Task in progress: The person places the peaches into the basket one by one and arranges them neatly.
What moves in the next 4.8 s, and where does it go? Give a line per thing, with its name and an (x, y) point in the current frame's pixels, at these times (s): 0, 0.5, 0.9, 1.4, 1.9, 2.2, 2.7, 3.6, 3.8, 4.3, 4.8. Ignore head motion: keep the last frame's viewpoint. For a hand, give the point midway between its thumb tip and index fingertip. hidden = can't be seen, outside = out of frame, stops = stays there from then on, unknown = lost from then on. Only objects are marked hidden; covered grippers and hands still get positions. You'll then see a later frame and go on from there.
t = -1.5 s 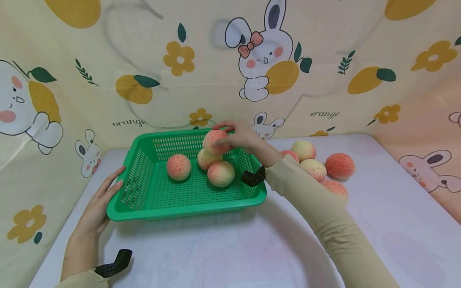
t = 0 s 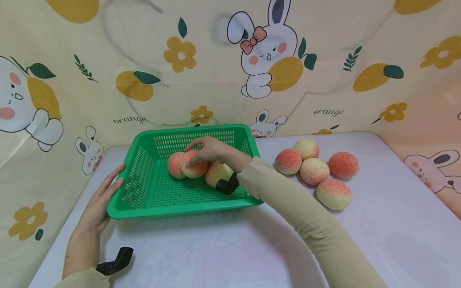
pink and yellow peach: (193, 164) (195, 177) stops
red-blushed peach: (288, 162) (288, 162) (288, 162) (288, 162) (288, 162) (288, 162) (288, 162) (288, 162) (288, 162) (282, 162) (279, 158)
right hand: (191, 158) (196, 161) (202, 157) (221, 146) (242, 137) (257, 130) (275, 131) (288, 141) (288, 143) (279, 151) (280, 148)

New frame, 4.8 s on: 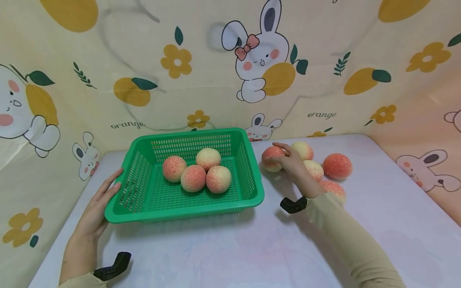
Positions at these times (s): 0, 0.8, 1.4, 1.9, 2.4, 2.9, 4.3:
red-blushed peach: (273, 158) (263, 137) (239, 135) (226, 148) (227, 156) (229, 172) (229, 172)
right hand: (275, 151) (265, 127) (240, 125) (225, 141) (224, 149) (222, 155) (275, 142)

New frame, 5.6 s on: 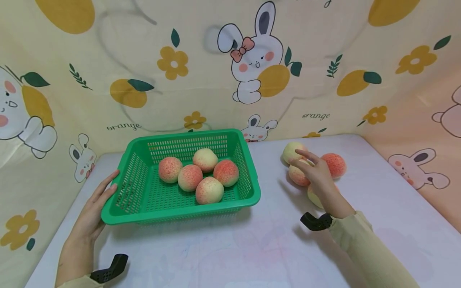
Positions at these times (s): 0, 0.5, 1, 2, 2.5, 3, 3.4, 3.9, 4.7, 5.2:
pink speckled peach: (299, 173) (291, 171) (286, 169) (268, 159) (260, 149) (240, 150) (217, 155) (200, 162) (171, 172) (155, 185)
right hand: (297, 155) (289, 161) (286, 164) (275, 150) (266, 139) (245, 142) (222, 148) (203, 155) (171, 167) (152, 181)

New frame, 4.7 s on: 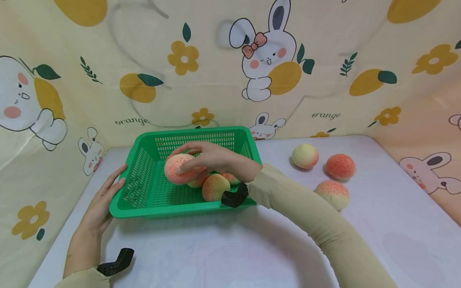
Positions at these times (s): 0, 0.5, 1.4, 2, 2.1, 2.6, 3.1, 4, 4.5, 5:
pink speckled peach: (180, 169) (163, 182) (153, 198) (163, 197) (164, 197) (169, 197) stops
right hand: (179, 164) (160, 177) (153, 191) (158, 189) (160, 188) (173, 178) (194, 171) (232, 158) (259, 145) (277, 136)

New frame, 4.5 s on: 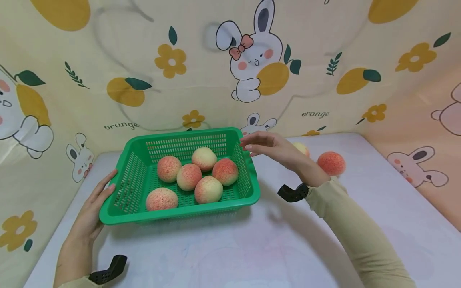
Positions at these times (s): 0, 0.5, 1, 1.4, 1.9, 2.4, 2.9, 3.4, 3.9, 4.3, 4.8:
pale yellow peach with blush: (301, 150) (301, 150) (301, 150) (301, 150) (301, 150) (292, 153) (293, 153) (284, 154) (272, 147) (262, 139) (247, 133)
right hand: (249, 145) (267, 136) (285, 135) (290, 136) (293, 138) (297, 141) (299, 146) (290, 146) (281, 140) (273, 129) (260, 123)

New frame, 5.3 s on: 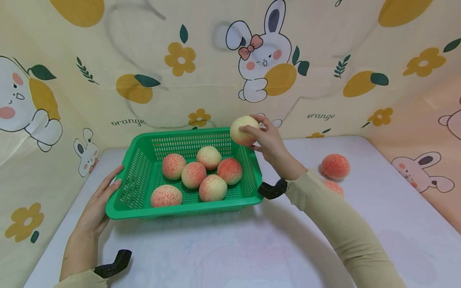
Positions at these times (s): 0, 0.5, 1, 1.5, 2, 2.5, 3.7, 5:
pale yellow peach with blush: (244, 130) (226, 134) (214, 137) (201, 144) (187, 152) (173, 165) (165, 170) (153, 183)
right hand: (250, 121) (230, 124) (218, 127) (202, 135) (187, 144) (172, 157) (168, 162) (192, 155)

